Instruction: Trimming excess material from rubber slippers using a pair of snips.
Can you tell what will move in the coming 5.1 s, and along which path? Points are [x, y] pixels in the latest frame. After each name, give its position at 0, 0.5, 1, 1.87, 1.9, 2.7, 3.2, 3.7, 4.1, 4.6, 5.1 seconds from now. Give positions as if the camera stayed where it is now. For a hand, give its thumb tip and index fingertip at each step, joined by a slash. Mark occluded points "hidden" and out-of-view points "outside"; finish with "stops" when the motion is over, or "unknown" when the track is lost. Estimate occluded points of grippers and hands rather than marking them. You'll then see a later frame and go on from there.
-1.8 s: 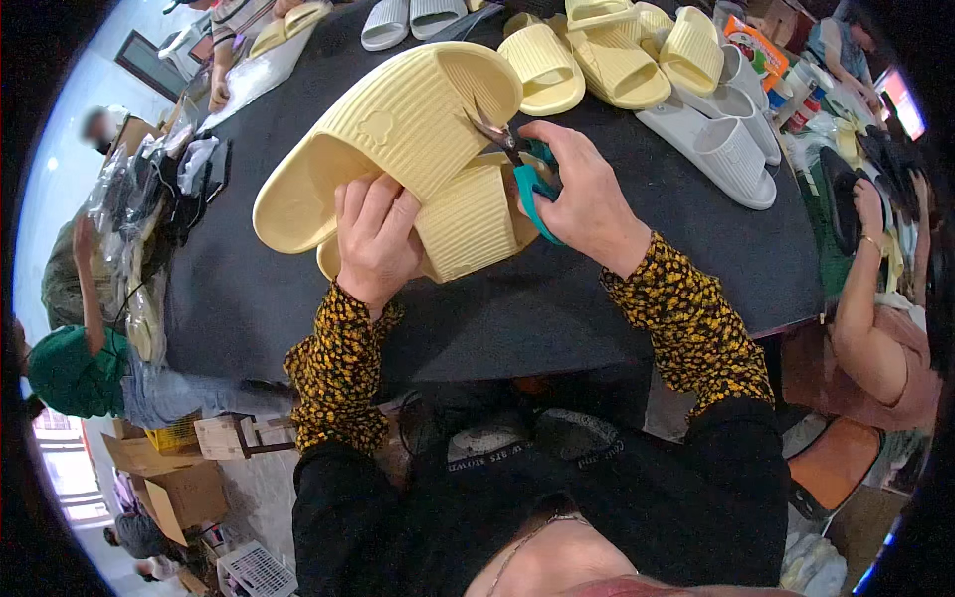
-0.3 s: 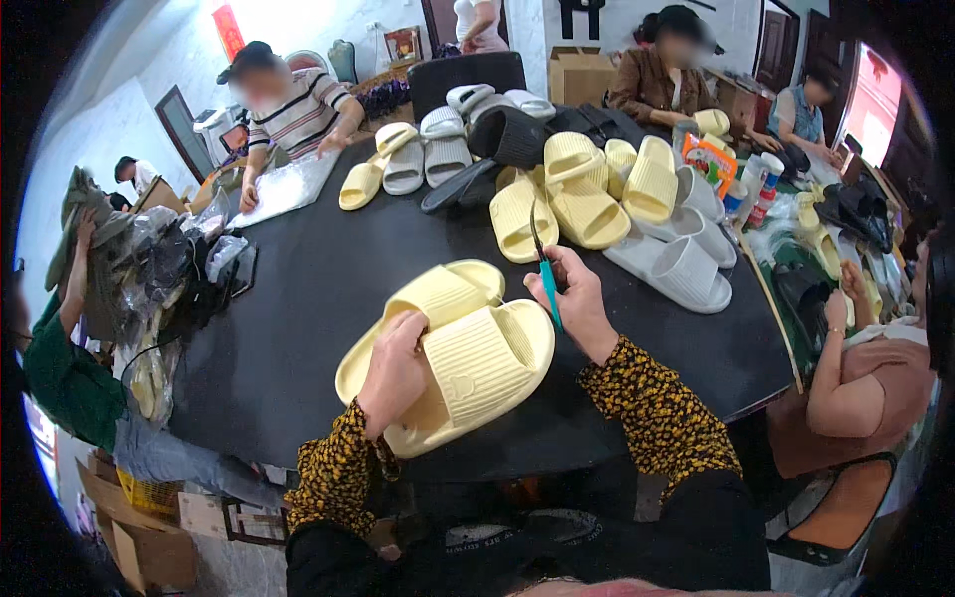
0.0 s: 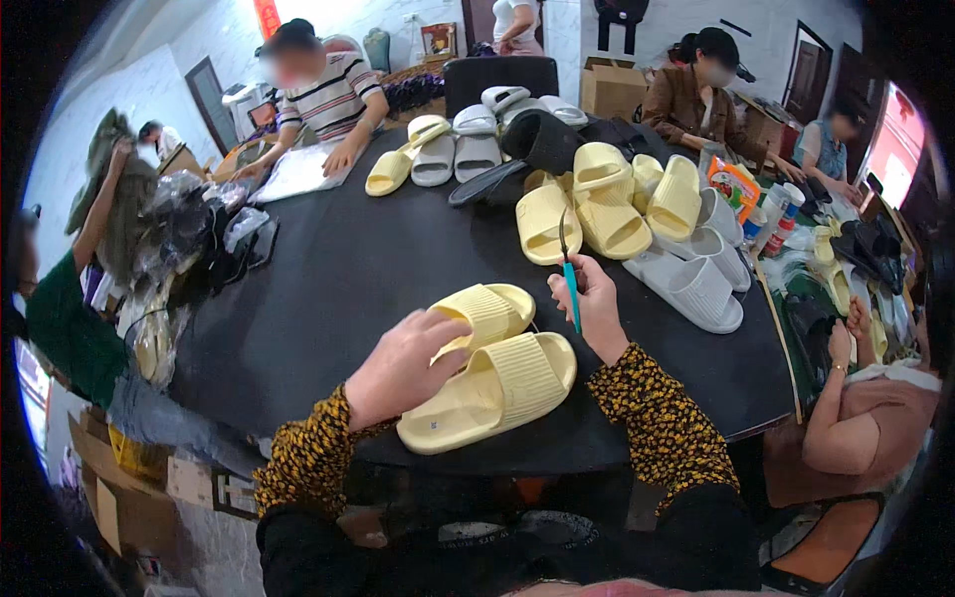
teal-handled snips: [570, 278] [565, 277] [564, 279] [563, 283] [564, 286] [555, 296] [552, 295] [560, 295] [555, 294] [546, 302] [545, 307]
yellow rubber slipper: [463, 321] [454, 342] [454, 342] [454, 342] [454, 342] [454, 342] [455, 328] [423, 327] [386, 307] [406, 333] [411, 336]
yellow rubber slipper: [489, 391] [489, 391] [489, 391] [489, 391] [489, 391] [489, 391] [497, 390] [476, 377] [447, 334] [470, 356] [471, 357]
left hand: [462, 361]/[464, 339] [287, 538]/[497, 570] [529, 492]/[627, 452] [487, 363]/[524, 349] [484, 357]/[518, 344] [440, 335]/[437, 315] [477, 371]/[470, 363] [447, 351]/[440, 354] [411, 317]/[403, 324] [447, 333]/[436, 338] [442, 359]/[436, 345]

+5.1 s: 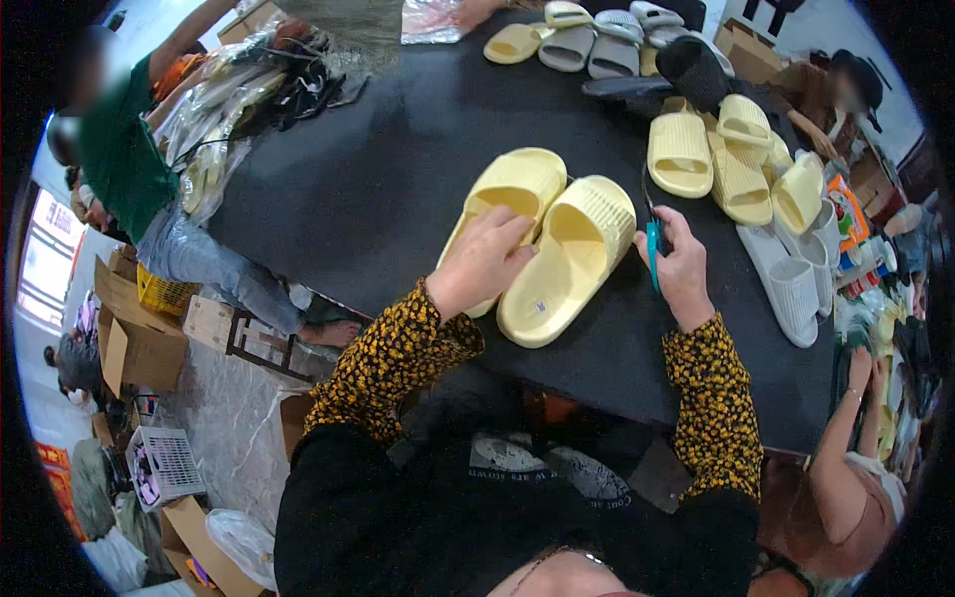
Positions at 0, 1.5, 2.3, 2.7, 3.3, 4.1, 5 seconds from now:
teal-handled snips: [652, 231] [580, 196] [578, 197] [566, 194] [555, 193] [644, 230] [794, 465]
yellow rubber slipper: [500, 213] [495, 213] [495, 213] [495, 213] [495, 213] [496, 202] [745, 311]
yellow rubber slipper: [567, 260] [558, 270] [558, 270] [558, 270] [558, 270] [561, 255] [792, 356]
right hand: [638, 235]/[655, 211] [595, 205]/[590, 190] [592, 209]/[587, 191] [580, 205]/[572, 182] [573, 201]/[568, 185] [627, 238]/[642, 212] [787, 466]/[812, 419]

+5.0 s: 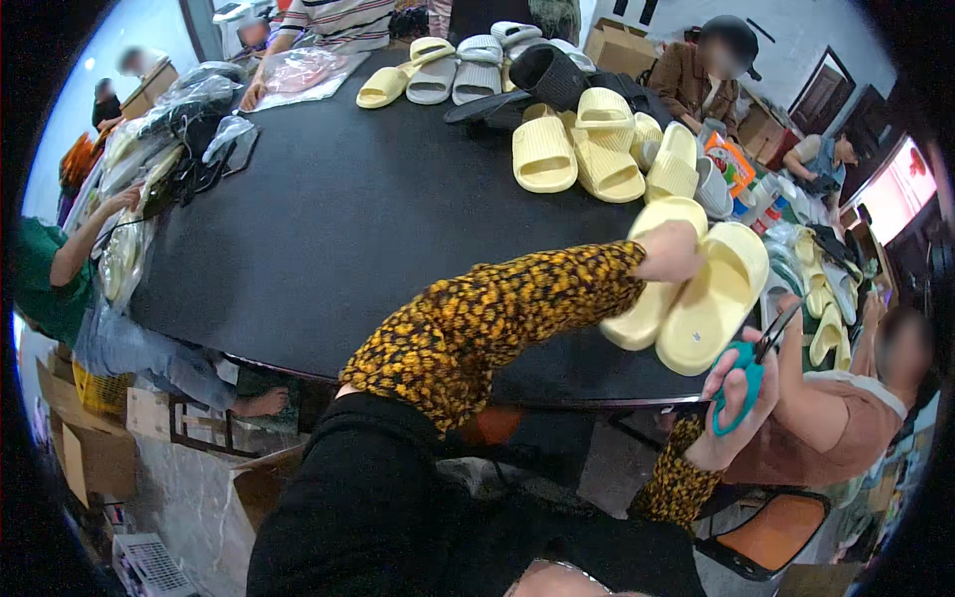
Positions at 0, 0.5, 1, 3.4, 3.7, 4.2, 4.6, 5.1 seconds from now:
teal-handled snips: [746, 370] [646, 357] [566, 211] [554, 222] [551, 225] [551, 223] [548, 225] [532, 237]
yellow rubber slipper: [713, 296] [712, 318] stops
black rubber slipper: [488, 107] [488, 107] [488, 107] [402, 69] [360, 136] [416, 171] [444, 178] [420, 224]
black rubber slipper: [549, 76] [549, 76] [549, 76] [390, 65] [324, 135] [457, 241] [473, 281] [473, 281]
thin clear plastic strand: hidden hidden hidden hidden hidden [485, 118] [467, 165] [442, 191]
left hand: [693, 261]/[679, 264] [570, 269]/[568, 267] [493, 191]/[490, 177] outside [409, 30]/[414, 29] [475, 113]/[472, 110] [449, 161]/[425, 164] [419, 192]/[421, 197]
right hand: [738, 370]/[746, 328] [630, 358]/[639, 328] [556, 202]/[540, 203] [537, 214]/[526, 210] [540, 216]/[531, 214] [539, 214]/[530, 211] [538, 218]/[528, 213] [518, 239]/[510, 231]

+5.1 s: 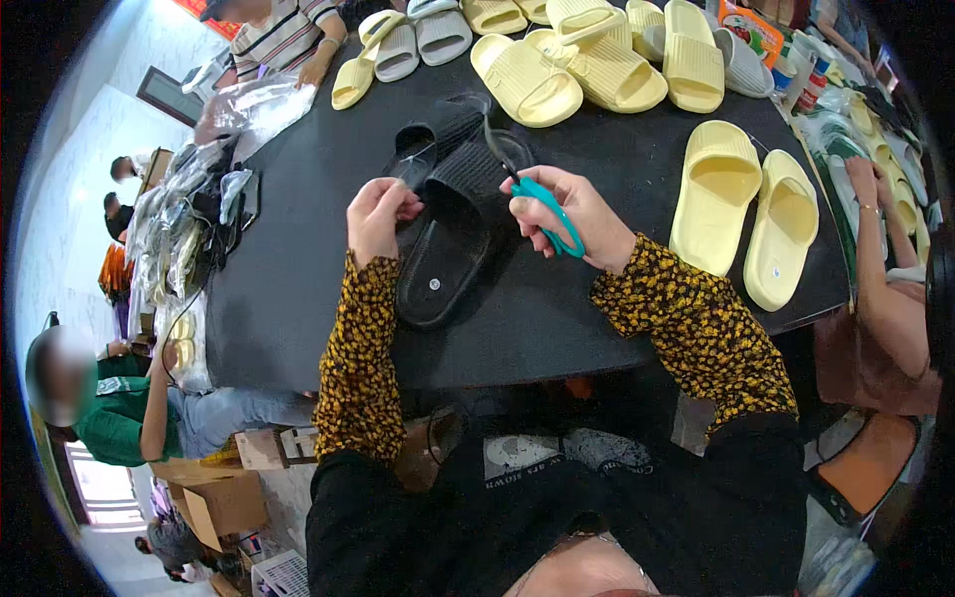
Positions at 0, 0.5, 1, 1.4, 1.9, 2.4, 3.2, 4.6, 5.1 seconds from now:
teal-handled snips: [533, 194] [505, 266] [509, 273] [522, 265] [508, 267] [528, 256] [604, 174] [584, 244] [585, 241]
black rubber slipper: [427, 149] [427, 149] [427, 149] [427, 149] [427, 149] [427, 149] [427, 149] [420, 212] [431, 219]
black rubber slipper: [463, 225] [463, 225] [463, 225] [463, 225] [463, 225] [463, 225] [463, 225] [448, 211] [469, 230]
thin clear plastic strand: [427, 172] [410, 199] [421, 219] [385, 246] [353, 469] [416, 486] hidden hidden hidden
left hand: [402, 184]/[408, 188] [390, 210]/[403, 212] [409, 245]/[423, 244] [377, 267]/[388, 268] [319, 470]/[321, 475] [418, 513]/[418, 515] [375, 468]/[383, 468] [437, 261]/[436, 236] [457, 271]/[455, 259]
right hand: [514, 205]/[507, 194] [493, 286]/[478, 281] [498, 291]/[483, 293] [507, 275]/[498, 281] [493, 261]/[483, 268] [519, 256]/[511, 256] [592, 167]/[578, 159] [581, 270]/[578, 222] [589, 261]/[579, 219]

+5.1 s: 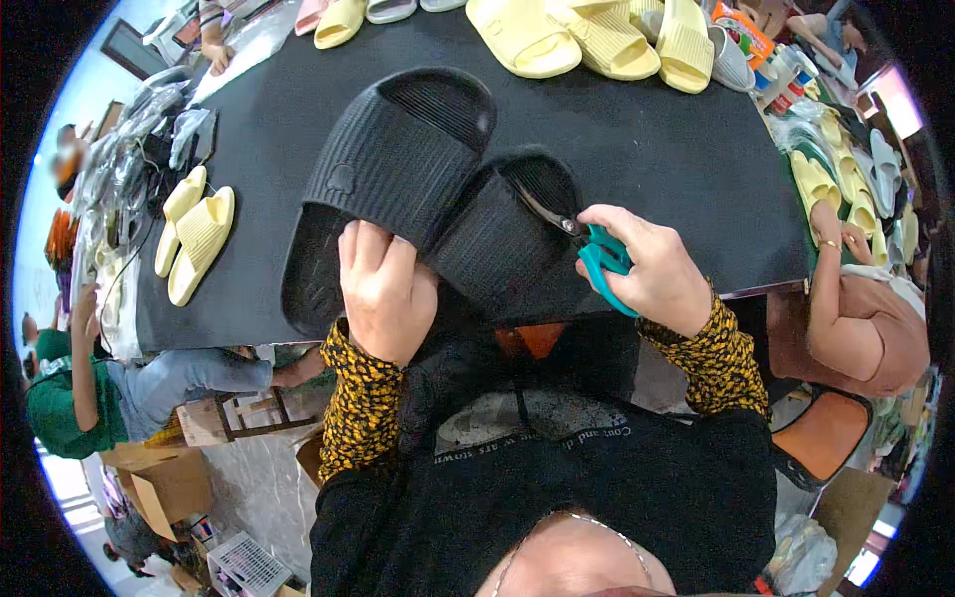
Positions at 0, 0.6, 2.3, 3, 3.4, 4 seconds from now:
teal-handled snips: [588, 243] [583, 218] [583, 277] [784, 272] [772, 283] [693, 256]
black rubber slipper: [385, 191] [403, 212] [439, 219] [708, 203] [764, 185] [744, 164]
black rubber slipper: [492, 246] [515, 276] [553, 244] [750, 228] [797, 220] [787, 222]
left hand: [407, 264]/[408, 247] [438, 292]/[440, 281] [459, 284]/[461, 251] [712, 147]/[682, 138] [741, 156]/[733, 147] [244, 148]/[230, 140]
right hand: [586, 267]/[588, 216] [584, 241]/[586, 186] [600, 278]/[536, 273] [798, 308]/[751, 234] [784, 314]/[745, 250] [679, 266]/[663, 228]

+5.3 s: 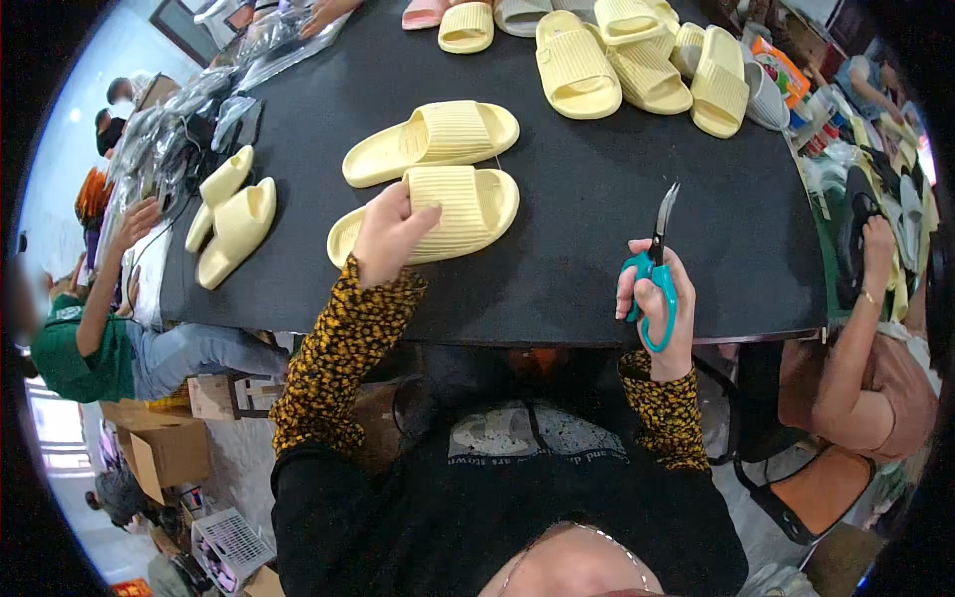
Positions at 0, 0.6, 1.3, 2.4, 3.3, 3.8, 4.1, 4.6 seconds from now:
teal-handled snips: [654, 276] [653, 270] [635, 280] [551, 303] [549, 257] [539, 243] [541, 237] [557, 250]
yellow rubber slipper: [431, 142] [427, 137] [398, 201] [389, 228] [412, 239] [416, 242] [416, 241] [400, 241]
yellow rubber slipper: [427, 216] [438, 203] [457, 267] [451, 287] [467, 315] [473, 318] [474, 316] [462, 306]
left hand: [441, 211]/[444, 190] [413, 174]/[402, 140] [414, 241]/[410, 224] [399, 284]/[399, 260] [430, 306]/[433, 278] [433, 313]/[444, 286] [430, 311]/[441, 281] [412, 300]/[416, 274]
right hand: [641, 276]/[632, 244] [638, 277]/[633, 244] [608, 291]/[613, 251] [551, 321]/[552, 275] [559, 280]/[555, 227] [542, 265]/[543, 210] [538, 259]/[545, 209] [554, 271]/[560, 218]

